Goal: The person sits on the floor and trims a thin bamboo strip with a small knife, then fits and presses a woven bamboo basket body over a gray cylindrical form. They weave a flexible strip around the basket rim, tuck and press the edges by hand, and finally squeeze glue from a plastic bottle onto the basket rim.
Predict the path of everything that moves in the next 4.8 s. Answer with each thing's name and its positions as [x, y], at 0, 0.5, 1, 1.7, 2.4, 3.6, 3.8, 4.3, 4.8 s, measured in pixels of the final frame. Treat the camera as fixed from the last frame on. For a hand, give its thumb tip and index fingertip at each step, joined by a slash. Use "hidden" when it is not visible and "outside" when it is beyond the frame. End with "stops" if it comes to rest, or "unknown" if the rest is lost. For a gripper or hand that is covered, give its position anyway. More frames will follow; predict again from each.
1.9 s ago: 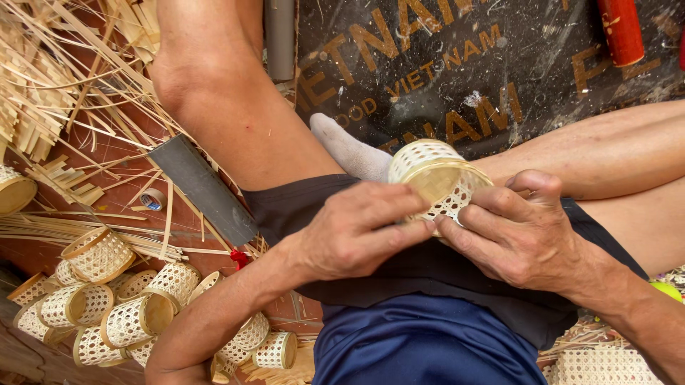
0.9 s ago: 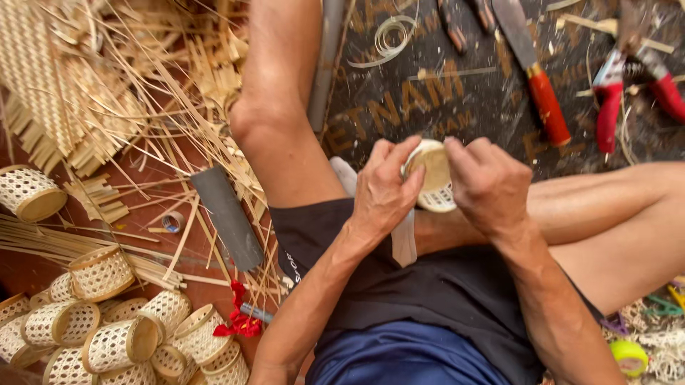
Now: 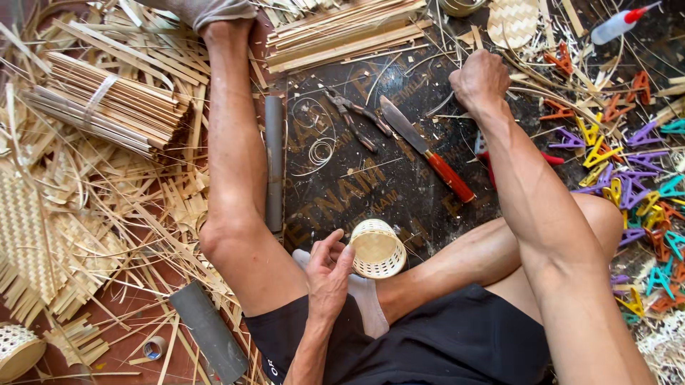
small woven bamboo basket: [377, 249] [377, 249] [377, 249] [377, 249] [387, 263] [422, 252] [422, 250] [419, 250] [410, 250]
thin curved bamboo strip: hidden [410, 115] [442, 255] [478, 329] [484, 317] [470, 297] [471, 295] [477, 275] [489, 303]
thin straight bamboo strip: hidden [488, 197] [464, 204] [405, 182] stops
left hand: [352, 250]/[344, 233] [327, 233]/[332, 220] [386, 298]/[395, 295] [354, 263]/[360, 257] [379, 264]/[371, 248] [406, 228]/[405, 224] [405, 224]/[404, 219] [401, 239]/[405, 236] [413, 247]/[415, 237]
right hand: [457, 61]/[461, 69] [474, 141]/[469, 126] [469, 272]/[478, 237] [411, 251]/[389, 237] [425, 248]/[420, 242] [428, 234]/[433, 223] [423, 233]/[431, 221] [446, 203]/[442, 204] [432, 252]/[427, 248]

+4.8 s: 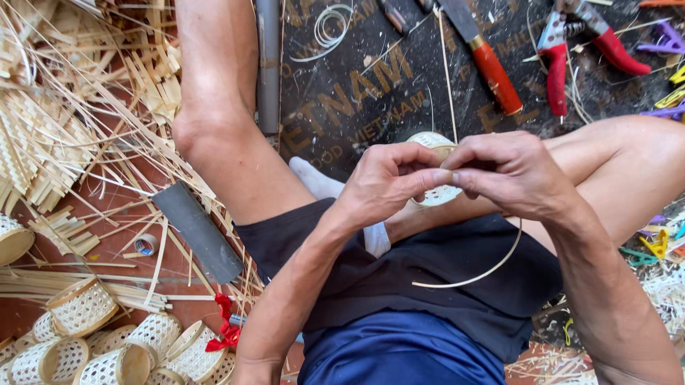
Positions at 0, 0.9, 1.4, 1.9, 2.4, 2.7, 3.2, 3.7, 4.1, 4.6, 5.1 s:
small woven bamboo basket: [432, 169] [437, 169] [437, 169] [436, 171] [434, 173] [433, 173] [429, 174] [433, 174] [431, 175] [415, 177] [404, 180]
thin curved bamboo strip: [517, 237] [536, 198] [535, 192] [521, 198] [518, 199] [517, 200] [515, 199] [528, 202] [496, 227] [490, 220] [474, 217]
left hand: [437, 166]/[441, 154] [412, 156]/[419, 150] [412, 173]/[419, 154] [411, 175]/[418, 155] [408, 177]/[415, 157] [408, 177]/[416, 157] [405, 178]/[412, 160] [415, 161]/[414, 159] [415, 162]/[411, 160] [401, 166]/[396, 166] [390, 161]/[386, 157]
right hand: [457, 174]/[452, 168] [449, 149]/[442, 140] [456, 150]/[447, 139] [455, 153]/[449, 143] [452, 155]/[444, 144] [448, 162]/[441, 151] [444, 163]/[433, 152] [437, 150]/[434, 145] [436, 150]/[437, 147] [421, 145]/[424, 145] [421, 153]/[421, 153]

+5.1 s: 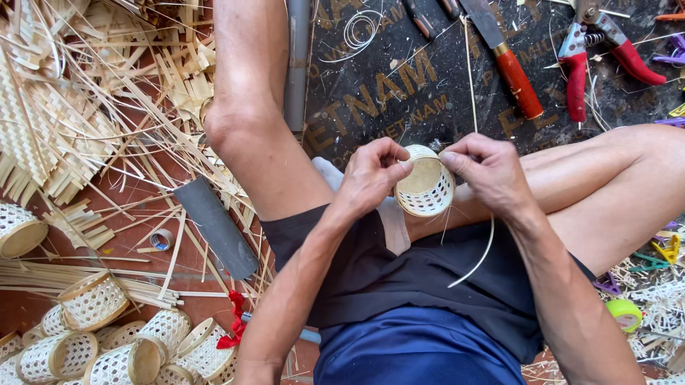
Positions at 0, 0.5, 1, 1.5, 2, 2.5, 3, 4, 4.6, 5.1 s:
small woven bamboo basket: [424, 182] [415, 183] [418, 166] [428, 181] [427, 177] [433, 182] [435, 178] [432, 188] [429, 191] [423, 195]
thin curved bamboo strip: [492, 219] [465, 226] [514, 190] [505, 224] [428, 153] [484, 142] [489, 128] [425, 178] [420, 177] [399, 181]
left hand: [410, 163]/[405, 159] [410, 163]/[403, 157] [397, 164]/[392, 164] [405, 186]/[401, 184] [409, 182]/[402, 178] [414, 203]/[410, 196] [418, 196]/[413, 189] [414, 183]/[409, 181] [413, 187]/[405, 183] [401, 191]/[395, 184]
right hand: [441, 155]/[440, 156] [429, 158]/[430, 155] [423, 141]/[426, 135] [430, 161]/[430, 156] [434, 148]/[440, 141] [409, 192]/[415, 185] [408, 182]/[415, 180] [425, 172]/[425, 167] [424, 169]/[429, 167] [404, 175]/[403, 169]

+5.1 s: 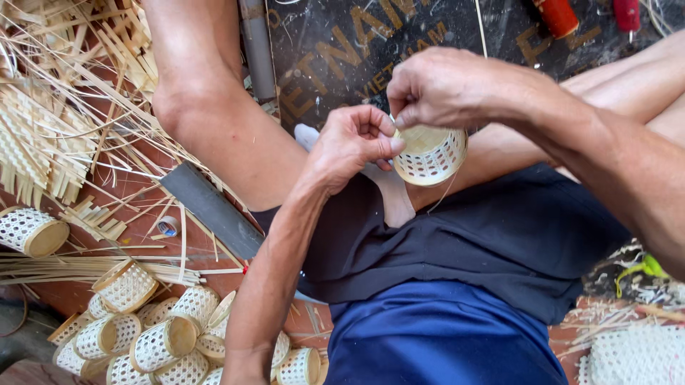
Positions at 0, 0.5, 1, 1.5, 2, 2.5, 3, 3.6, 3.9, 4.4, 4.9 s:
small woven bamboo basket: [428, 144] [435, 128] [434, 129] [435, 129] [433, 137] [432, 136] [422, 141] [417, 141] [414, 143] [414, 137] [420, 134]
thin curved bamboo strip: [397, 130] [464, 47] [446, 64] [467, 66] [466, 78] [415, 126] [410, 147] [408, 141] [411, 156] [417, 132] [404, 122]
left hand: [400, 142]/[394, 135] [411, 151]/[405, 144] [422, 158]/[413, 152] [425, 166]/[414, 158] [419, 169]/[410, 161] [414, 162]/[407, 156] [417, 158]/[405, 153] [407, 162]/[396, 155] [410, 166]/[396, 154] [403, 157]/[389, 155] [396, 153]/[389, 149]
right hand: [401, 123]/[401, 115] [407, 131]/[416, 123] [415, 130]/[418, 123] [448, 117]/[439, 113] [440, 136]/[433, 126] [421, 120]/[427, 111] [418, 144]/[421, 132] [426, 135]/[426, 127] [422, 155]/[422, 146] [432, 118]/[433, 108] [417, 106]/[431, 99]

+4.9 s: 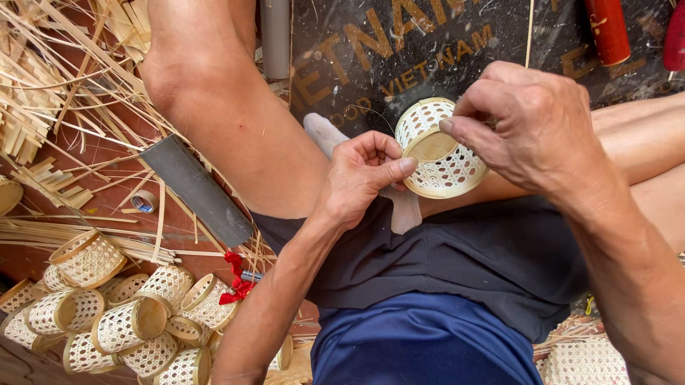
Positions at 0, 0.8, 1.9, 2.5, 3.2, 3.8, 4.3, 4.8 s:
thin curved bamboo strip: [426, 134] [442, 125] [455, 123] [443, 124] [451, 124] [440, 130] [450, 116] [438, 127]
left hand: [410, 162]/[402, 157] [424, 133]/[419, 134] [429, 132]/[427, 133] [422, 138]/[425, 131] [426, 133]/[428, 127] [429, 135]/[428, 128] [413, 137]/[416, 120] [418, 146]/[420, 128]
right hand: [447, 121]/[464, 117] [464, 129]/[471, 118] [468, 143]/[478, 142] [418, 91]/[414, 77] [480, 109]/[479, 94] [456, 129]/[462, 119] [479, 131]/[482, 110] [452, 131]/[459, 116]

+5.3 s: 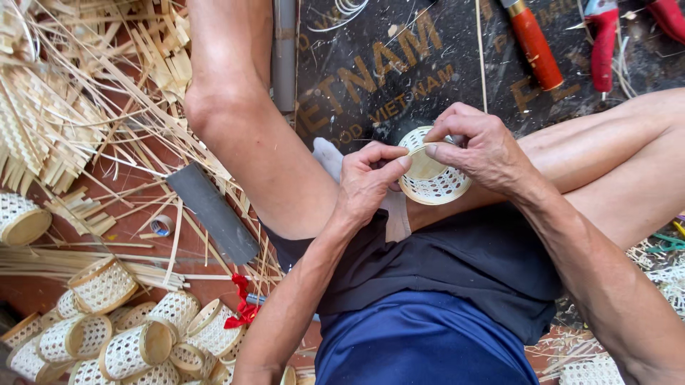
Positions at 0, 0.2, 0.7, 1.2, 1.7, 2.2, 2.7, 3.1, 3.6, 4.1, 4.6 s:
small woven bamboo basket: [433, 166] [433, 164] [425, 150] [435, 150] [441, 130] [437, 155] [437, 163] [445, 159] [438, 155] [431, 165] [427, 165]
thin curved bamboo strip: [424, 147] [449, 143] [430, 124] [433, 124] [442, 88] [441, 125] [438, 131] [435, 128] [434, 134] [443, 151] [442, 148]
left hand: [408, 160]/[410, 154] [402, 164]/[403, 151] [395, 162]/[381, 133] [415, 143]/[409, 126] [427, 100]/[416, 96] [419, 132]/[415, 130] [427, 136]/[424, 133] [419, 145]/[420, 123] [411, 157]/[414, 126] [427, 156]/[419, 145] [419, 153]/[411, 148]
right hand: [439, 149]/[436, 136] [490, 139]/[480, 131] [481, 140]/[474, 130] [457, 126]/[458, 114] [450, 101]/[460, 89] [457, 133]/[469, 135] [448, 138]/[464, 137] [451, 132]/[465, 132] [448, 143]/[460, 128] [449, 165]/[456, 147] [451, 167]/[457, 146]

